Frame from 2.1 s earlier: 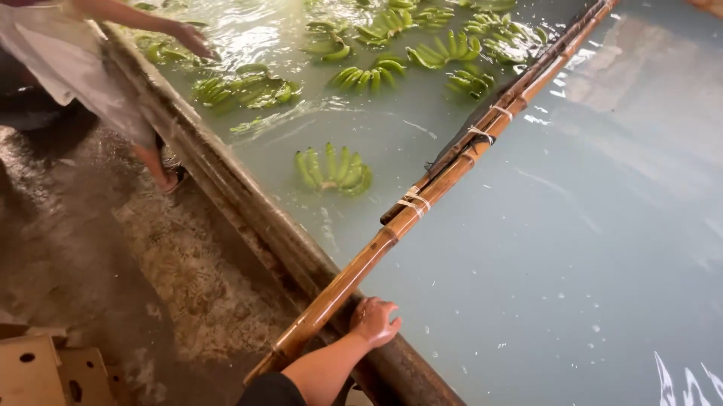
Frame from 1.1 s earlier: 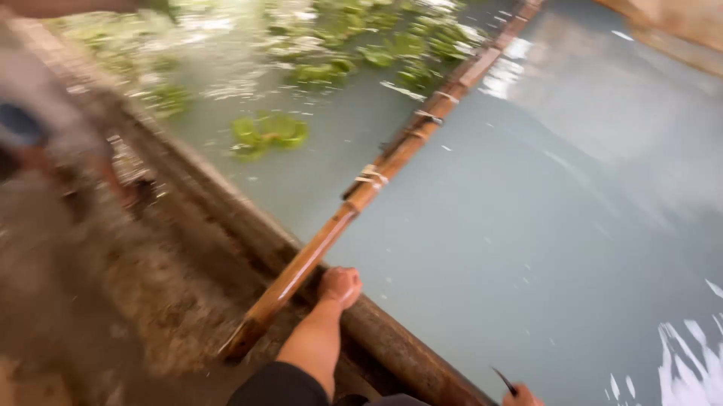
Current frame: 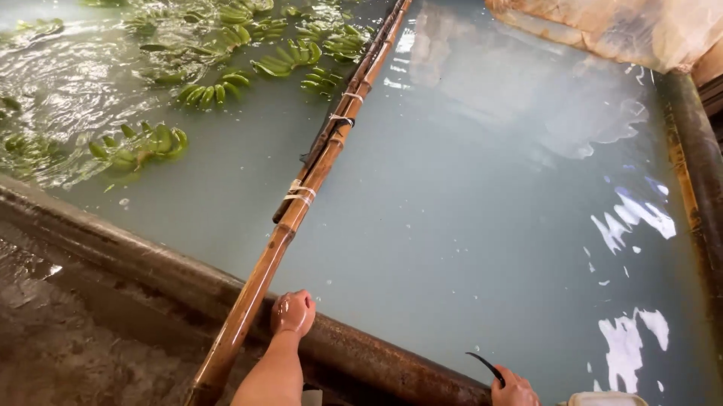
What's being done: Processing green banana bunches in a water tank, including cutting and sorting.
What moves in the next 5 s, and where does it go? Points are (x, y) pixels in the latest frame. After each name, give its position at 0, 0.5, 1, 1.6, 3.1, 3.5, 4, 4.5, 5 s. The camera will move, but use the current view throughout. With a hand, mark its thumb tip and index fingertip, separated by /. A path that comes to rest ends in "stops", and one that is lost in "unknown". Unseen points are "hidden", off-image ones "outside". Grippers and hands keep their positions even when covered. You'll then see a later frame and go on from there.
right hand: (500, 381)/(499, 366) (501, 382)/(501, 373) (503, 386)/(502, 375) (500, 387)/(500, 375) (504, 392)/(504, 379) (503, 385)/(504, 373) (503, 393)/(503, 383) (503, 390)/(503, 379) (502, 393)/(500, 377)

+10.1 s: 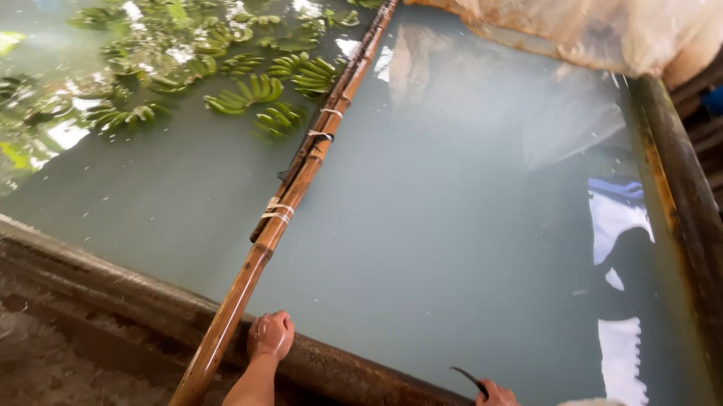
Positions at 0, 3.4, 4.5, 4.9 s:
left hand: (287, 319)/(286, 321) (291, 327)/(290, 331) (292, 331)/(292, 329) (291, 333)/(291, 332)
right hand: (483, 405)/(482, 393) (495, 396)/(491, 381) (496, 398)/(495, 387) (494, 398)/(493, 388)

